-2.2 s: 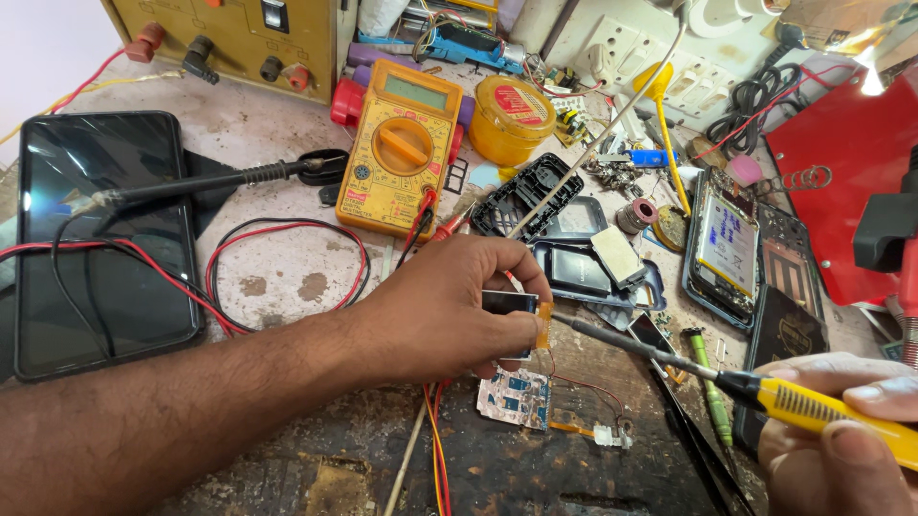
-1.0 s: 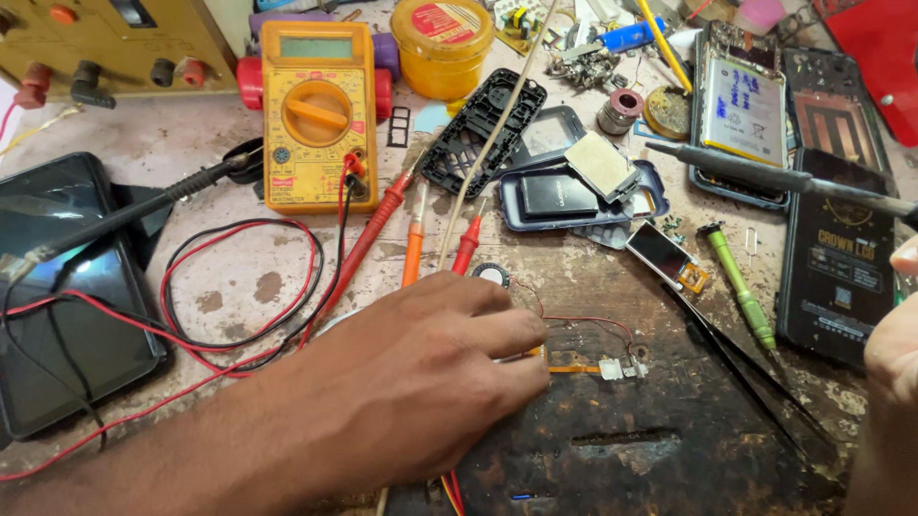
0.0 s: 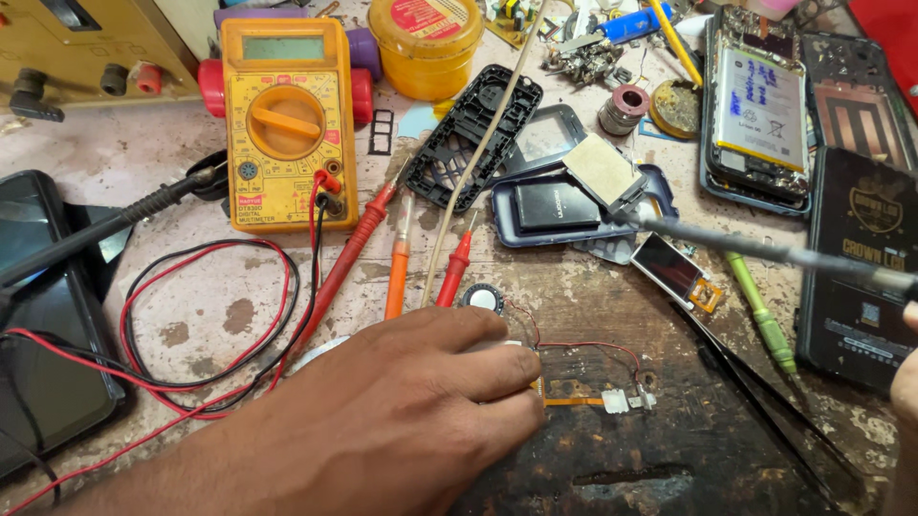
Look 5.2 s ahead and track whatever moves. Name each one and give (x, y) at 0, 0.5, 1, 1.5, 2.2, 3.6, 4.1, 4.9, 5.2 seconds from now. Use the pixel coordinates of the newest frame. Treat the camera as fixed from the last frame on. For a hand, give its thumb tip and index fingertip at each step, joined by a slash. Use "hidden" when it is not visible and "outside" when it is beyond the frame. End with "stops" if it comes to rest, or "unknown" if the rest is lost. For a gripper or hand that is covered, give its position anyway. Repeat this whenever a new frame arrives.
yellow soldering iron: outside outside outside (794, 311) (771, 317) (783, 338) (761, 333) (750, 334) (748, 330)
small LCD screen with white back and orange ribbon: (516, 345) (520, 361) (524, 378) (527, 374) (527, 371) (525, 369) (521, 369) (516, 369) (514, 368)
left hand: (479, 463)/(493, 432) (487, 457)/(492, 445) (484, 422)/(485, 406) (490, 433)/(476, 420) (489, 432)/(491, 413) stops

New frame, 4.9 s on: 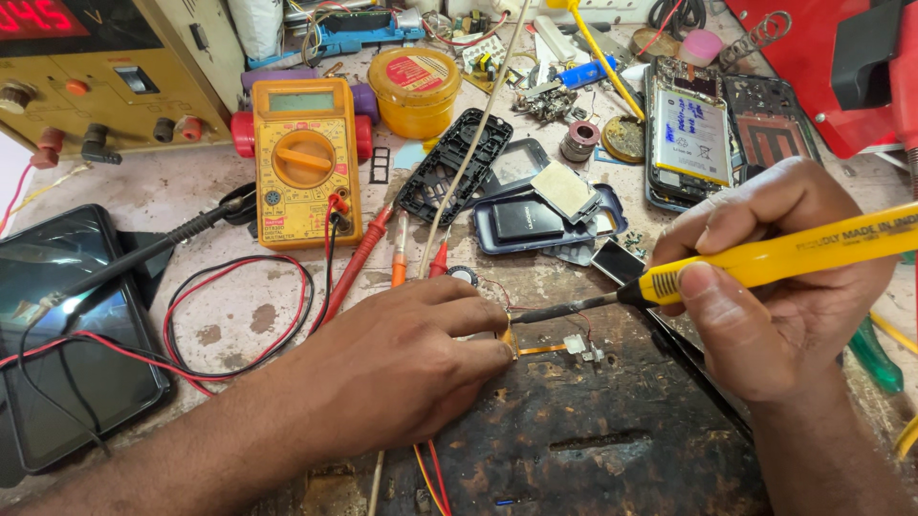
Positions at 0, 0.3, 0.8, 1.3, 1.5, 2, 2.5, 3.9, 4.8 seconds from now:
yellow soldering iron: (666, 284) (665, 281) (666, 284) (661, 281) (660, 281) (661, 287) (662, 290) (665, 301) (669, 316)
small LCD screen with white back and orange ribbon: (498, 337) (496, 336) (495, 336) (495, 336) (494, 336) (489, 336) (482, 336) stops
right hand: (701, 258)/(732, 239) (703, 258)/(733, 237) (700, 257)/(732, 239) (693, 254)/(730, 237) (688, 251)/(729, 236) (694, 254)/(732, 237) (693, 257)/(728, 242) (703, 269)/(733, 254) (696, 291)/(735, 265)

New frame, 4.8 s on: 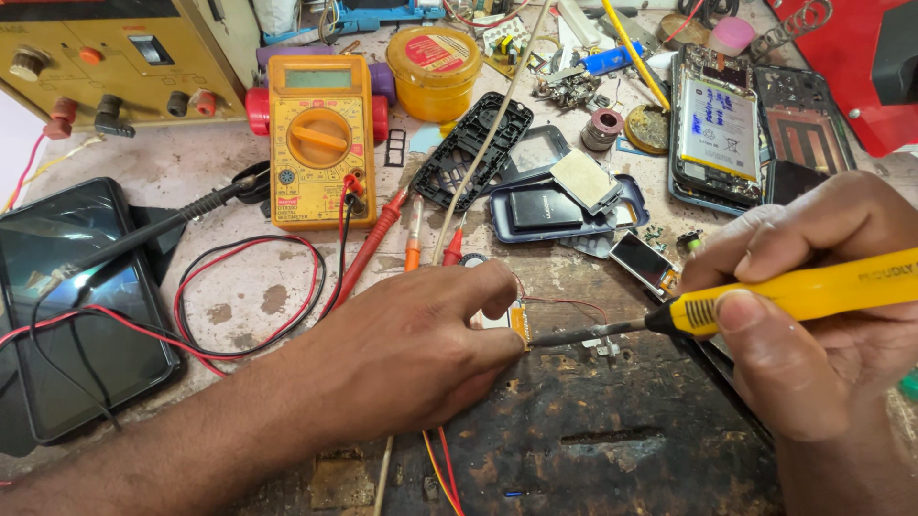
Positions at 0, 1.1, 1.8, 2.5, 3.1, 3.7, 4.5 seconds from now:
yellow soldering iron: (700, 312) (716, 314) (715, 314) (696, 320) (690, 332) (685, 349) (680, 346)
left hand: (492, 378)/(481, 363) (491, 378)/(482, 364) (478, 379)/(486, 367) (480, 351)/(514, 312) (501, 349)/(472, 252) (495, 352)/(472, 262) (493, 352)/(470, 263)
right hand: (732, 288)/(772, 262) (761, 290)/(796, 270) (757, 296)/(792, 277) (739, 306)/(774, 285) (723, 318)/(764, 294) (720, 338)/(764, 308) (715, 327)/(757, 294)

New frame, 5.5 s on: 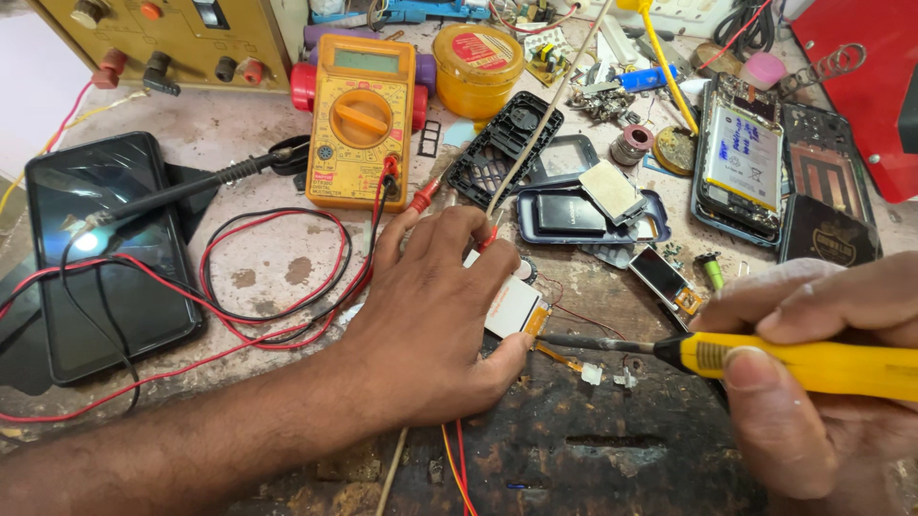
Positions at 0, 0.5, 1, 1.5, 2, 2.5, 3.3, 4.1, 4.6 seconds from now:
yellow soldering iron: (710, 355) (710, 356) (705, 354) (704, 353) (709, 351) (708, 346) (715, 340) stops
left hand: (515, 346)/(508, 258) (516, 345)/(507, 260) (516, 344)/(506, 259) (515, 345)/(506, 260) (517, 346)/(505, 261) (528, 332)/(504, 257) (524, 322)/(499, 265) stops
right hand: (747, 338)/(789, 325) (750, 341)/(791, 321) (747, 344)/(796, 325) (745, 336)/(805, 309) (749, 331)/(805, 308) (743, 325)/(799, 309) (747, 315)/(802, 301) stops

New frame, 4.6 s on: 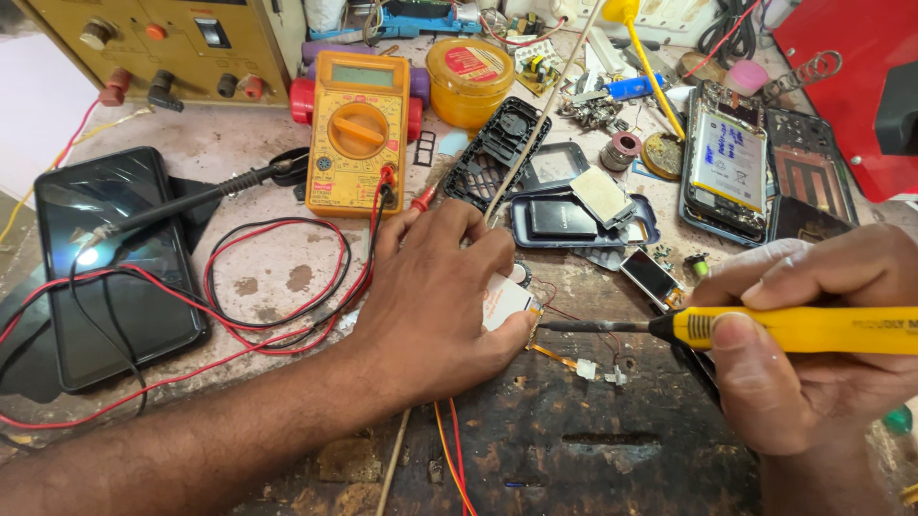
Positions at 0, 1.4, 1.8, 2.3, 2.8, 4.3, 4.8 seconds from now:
yellow soldering iron: (700, 327) (699, 320) (697, 320) (703, 317) (703, 318) (703, 314) (707, 309)
right hand: (730, 303)/(784, 286) (733, 296)/(786, 277) (729, 298)/(788, 275) (737, 292)/(787, 278) (735, 295)/(787, 272) (737, 288)/(787, 283) (739, 283)/(795, 262)

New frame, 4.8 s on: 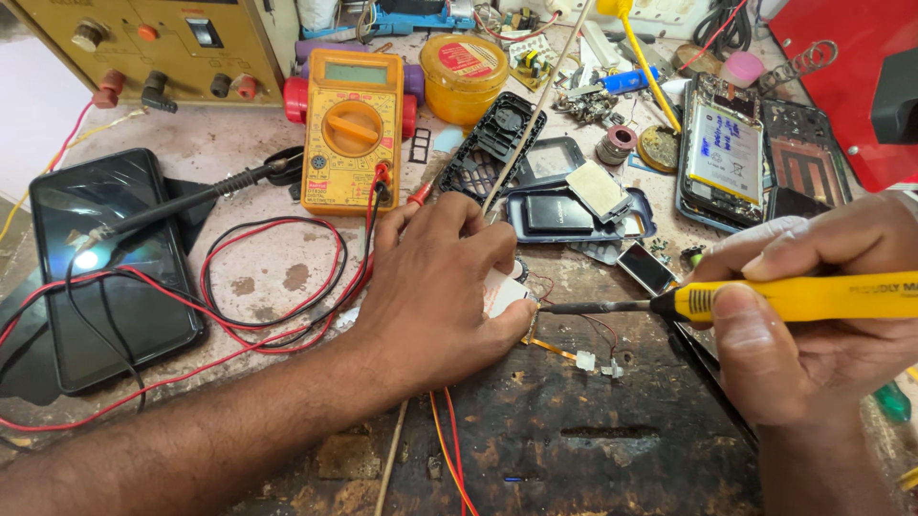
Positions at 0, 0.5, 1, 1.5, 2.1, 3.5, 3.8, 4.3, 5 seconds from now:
left hand: (526, 312)/(500, 269) (527, 310)/(500, 271) (528, 309)/(499, 269) (528, 309)/(499, 270) (528, 308)/(500, 269) (521, 355)/(527, 289) (530, 328)/(528, 291) (528, 315)/(527, 296) (528, 315)/(525, 296)
right hand: (731, 275)/(788, 252) (732, 278)/(783, 260) (731, 275)/(783, 260) (730, 279)/(786, 257) (726, 280)/(778, 268) (740, 283)/(785, 270) stops

